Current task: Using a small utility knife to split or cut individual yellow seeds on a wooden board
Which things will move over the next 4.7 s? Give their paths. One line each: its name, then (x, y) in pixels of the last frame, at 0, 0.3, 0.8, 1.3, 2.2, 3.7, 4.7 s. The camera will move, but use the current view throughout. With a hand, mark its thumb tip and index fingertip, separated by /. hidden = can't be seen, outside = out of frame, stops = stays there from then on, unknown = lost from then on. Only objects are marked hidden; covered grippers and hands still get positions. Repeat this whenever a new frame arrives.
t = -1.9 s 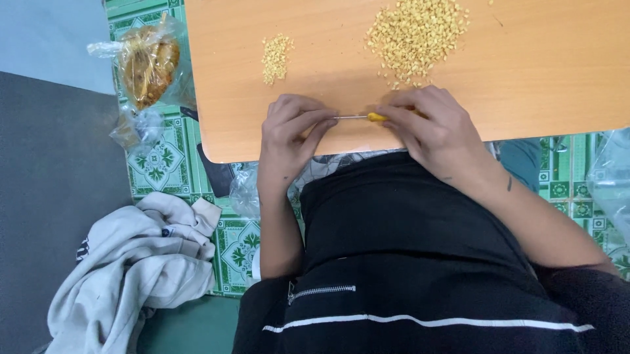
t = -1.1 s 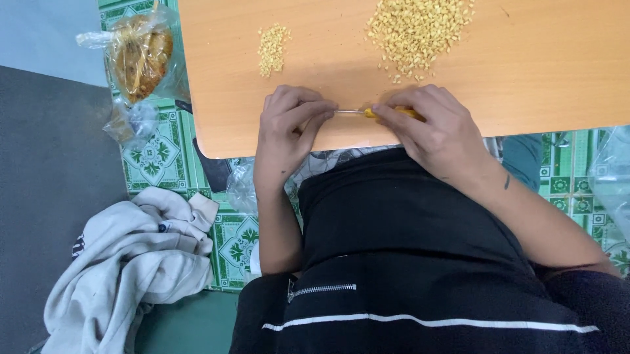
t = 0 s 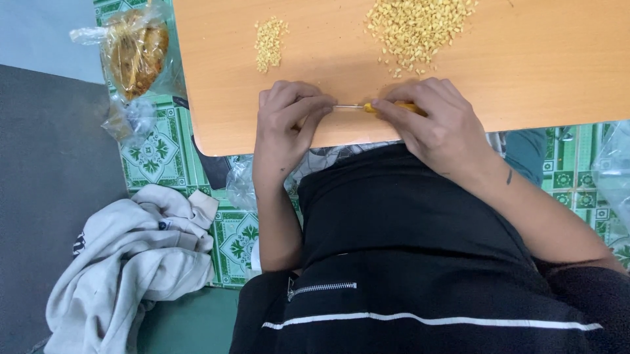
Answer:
small yellow-handled knife: (359, 106) (360, 106) (361, 105) (366, 105) (371, 106) (423, 86) (436, 76)
left hand: (331, 109)/(334, 103) (331, 110)/(334, 102) (332, 109)/(334, 104) (363, 120)/(363, 104) (362, 121)/(361, 104) (362, 119)/(359, 102) (348, 103)/(345, 86)
right hand: (386, 115)/(375, 100) (386, 114)/(376, 100) (386, 114)/(376, 102) (389, 114)/(375, 99) (402, 111)/(387, 98) (456, 78)/(443, 77) (469, 66)/(457, 66)

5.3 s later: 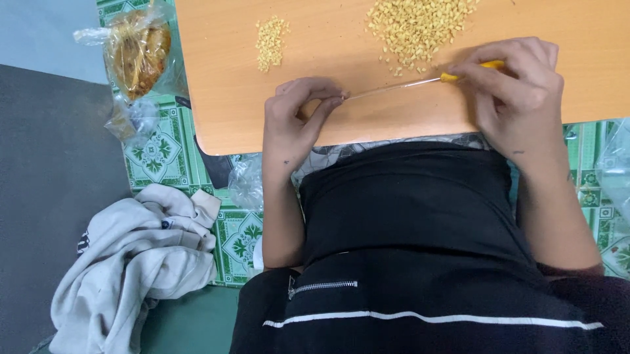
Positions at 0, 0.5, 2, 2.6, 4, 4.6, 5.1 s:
small yellow-handled knife: (432, 80) (438, 73) (435, 72) (435, 72) (424, 78) (362, 100) (355, 103)
left hand: (343, 103)/(339, 93) (336, 99)/(337, 87) (330, 83)/(333, 82) (323, 79)/(325, 77) (338, 106)/(331, 85) (316, 114)/(318, 103) (310, 115)/(312, 107)
right hand: (468, 70)/(450, 71) (475, 65)/(461, 64) (467, 64)/(455, 61) (463, 62)/(453, 63) (451, 70)/(444, 65) (390, 102)/(379, 90) (388, 110)/(371, 93)

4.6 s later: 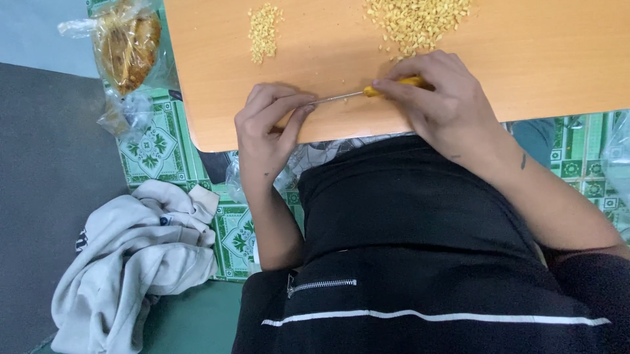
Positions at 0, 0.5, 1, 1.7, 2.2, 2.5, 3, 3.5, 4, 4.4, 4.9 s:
small yellow-handled knife: (358, 93) (351, 97) (350, 98) (351, 97) (351, 97) (352, 98) (349, 101) (349, 102) (349, 101) (361, 83) (375, 61)
left hand: (311, 109)/(313, 97) (306, 110)/(307, 102) (303, 111)/(306, 102) (305, 111)/(306, 103) (304, 110)/(307, 101) (306, 111)/(308, 103) (311, 113)/(310, 102) (311, 113)/(312, 105) (311, 113)/(312, 105) (307, 101)/(296, 80) (342, 101)/(342, 90)
right hand: (388, 95)/(376, 83) (386, 103)/(368, 86) (388, 105)/(367, 87) (388, 104)/(368, 87) (386, 102)/(369, 87) (389, 103)/(371, 87) (386, 104)/(370, 90) (384, 104)/(369, 93) (383, 104)/(369, 92) (400, 87)/(384, 78) (415, 69)/(399, 53)

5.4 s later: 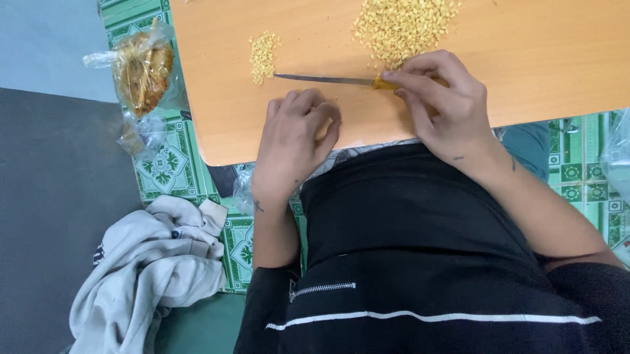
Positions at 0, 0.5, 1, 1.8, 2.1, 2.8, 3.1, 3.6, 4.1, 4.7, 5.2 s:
small yellow-handled knife: (366, 82) (365, 84) (364, 86) (365, 87) (365, 88) (363, 91) (356, 102) (347, 114) stops
left hand: (338, 122)/(335, 119) (332, 119)/(329, 119) (323, 122)/(323, 119) (325, 126)/(324, 122) (332, 126)/(326, 125) (328, 133)/(325, 127) (310, 124)/(300, 109) (322, 118)/(323, 110) stops
right hand: (403, 88)/(386, 75) (401, 89)/(386, 79) (401, 91)/(386, 81) (402, 92)/(386, 82) (403, 92)/(388, 82) (402, 94)/(385, 86) (389, 104)/(377, 96) (376, 122)/(364, 111) stops

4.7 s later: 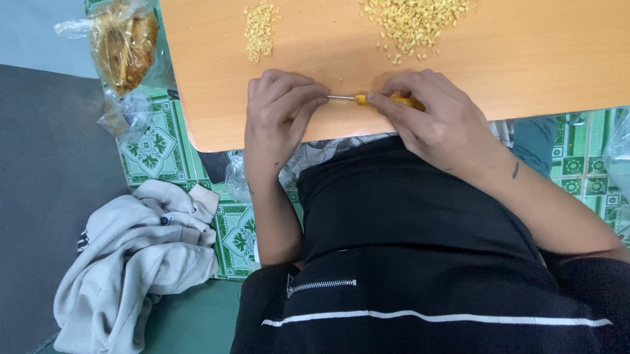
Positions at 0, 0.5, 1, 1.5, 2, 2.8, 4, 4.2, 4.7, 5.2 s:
small yellow-handled knife: (351, 98) (352, 99) (352, 99) (351, 98) (351, 99) (349, 97) (413, 99) (457, 88) (434, 74) (398, 58)
left hand: (325, 99)/(328, 91) (326, 99)/(328, 91) (325, 99)/(327, 93) (326, 97)/(325, 89) (327, 98)/(327, 90) (332, 100)/(328, 91) (349, 110)/(348, 101) (350, 109)/(346, 101) (354, 109)/(348, 106) (353, 104)/(348, 98)
right hand: (383, 107)/(371, 93) (384, 108)/(371, 95) (382, 109)/(372, 97) (384, 108)/(372, 94) (384, 108)/(371, 97) (385, 108)/(370, 95) (470, 115)/(438, 95) (518, 94)/(492, 81) (484, 76)/(470, 68) (442, 68)/(424, 57)

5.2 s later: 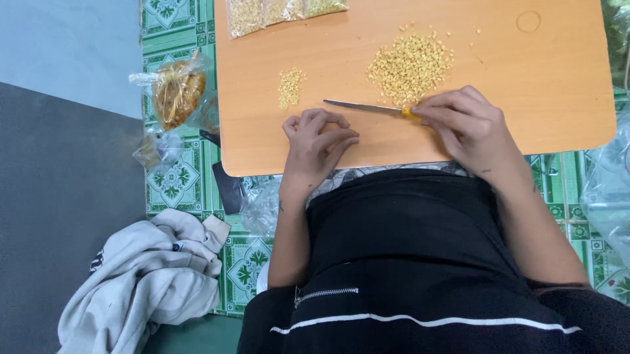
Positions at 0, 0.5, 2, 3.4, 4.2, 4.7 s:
small yellow-handled knife: (396, 110) (371, 131) (360, 137) stops
left hand: (359, 143)/(355, 137) (333, 135)/(328, 118) (332, 140)/(334, 139) stops
right hand: (430, 120)/(416, 111) (404, 130)/(394, 128) (390, 137)/(377, 135) (392, 136)/(378, 134) stops

